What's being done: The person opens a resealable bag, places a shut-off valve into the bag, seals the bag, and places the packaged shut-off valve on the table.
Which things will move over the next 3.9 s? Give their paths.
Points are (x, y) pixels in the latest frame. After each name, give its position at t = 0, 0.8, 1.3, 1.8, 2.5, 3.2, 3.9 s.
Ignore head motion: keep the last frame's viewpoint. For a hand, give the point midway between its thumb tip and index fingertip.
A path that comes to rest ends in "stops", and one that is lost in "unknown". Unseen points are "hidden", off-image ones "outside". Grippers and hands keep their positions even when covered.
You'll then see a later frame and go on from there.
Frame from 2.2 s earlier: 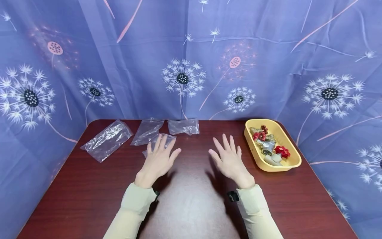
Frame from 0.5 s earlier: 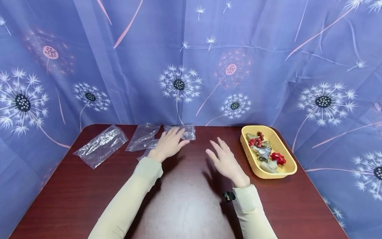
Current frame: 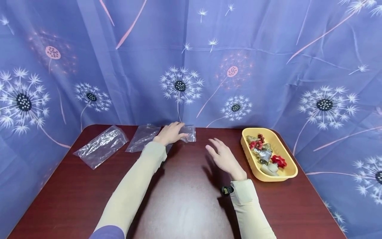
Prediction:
clear resealable plastic bag: (184, 134) (183, 133) (183, 133) (189, 132) (192, 132) (191, 131) (194, 139)
left hand: (188, 129) (186, 133) (184, 136) (190, 137) (195, 138) (190, 137) (193, 141)
right hand: (210, 143) (206, 141) (204, 138) (207, 136) (207, 134) (206, 133) (205, 137)

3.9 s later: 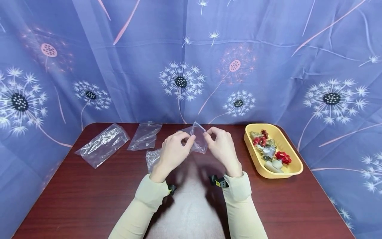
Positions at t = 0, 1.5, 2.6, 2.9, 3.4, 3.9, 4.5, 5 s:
clear resealable plastic bag: (196, 139) (200, 152) (199, 154) (199, 155) (200, 155) (201, 156) stops
left hand: (195, 139) (194, 148) (196, 149) (197, 150) (198, 151) (199, 152) stops
right hand: (207, 135) (215, 138) (261, 132) (271, 132) (277, 134) (273, 135) (271, 135) (268, 135)

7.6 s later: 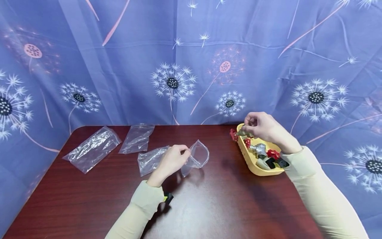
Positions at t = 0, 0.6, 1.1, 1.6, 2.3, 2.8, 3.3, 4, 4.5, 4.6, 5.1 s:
clear resealable plastic bag: (195, 157) (195, 158) (192, 161) (189, 166) (189, 166) (192, 162) (192, 163) (187, 163) (188, 163) (188, 161) (195, 147)
small brass shut-off valve with red handwheel: (241, 133) (211, 148) (200, 153) (194, 158) (193, 160) (192, 165) (190, 167) (188, 163) (188, 163) (188, 162) (197, 155)
left hand: (192, 154) (193, 155) (193, 154) (194, 156) (194, 154) (193, 154) (194, 154) (196, 151) (195, 149) (192, 145) (184, 136)
right hand: (246, 128) (218, 143) (203, 147) (197, 149) (195, 152) (199, 146) (201, 164) (203, 168) (206, 164) (207, 161) (211, 141)

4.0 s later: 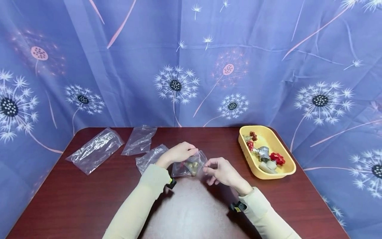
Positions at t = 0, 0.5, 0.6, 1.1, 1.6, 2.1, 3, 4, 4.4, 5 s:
clear resealable plastic bag: (190, 165) (190, 166) (191, 164) (197, 150) (193, 156) stops
small brass shut-off valve with red handwheel: (190, 166) (190, 166) (190, 165) (200, 158) (194, 165) stops
left hand: (199, 153) (198, 151) (195, 148) (186, 138) (181, 142) stops
right hand: (206, 171) (208, 166) (209, 164) (214, 143) (210, 142) (208, 143) (207, 141) (185, 143) (181, 145) (181, 146)

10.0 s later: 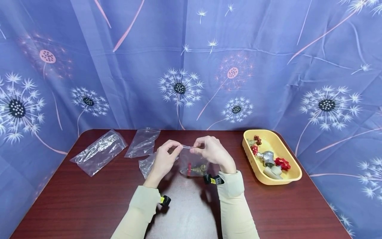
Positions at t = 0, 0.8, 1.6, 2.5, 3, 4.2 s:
right hand: (194, 152) (196, 151) (198, 151) (200, 152) (204, 152) (205, 151)

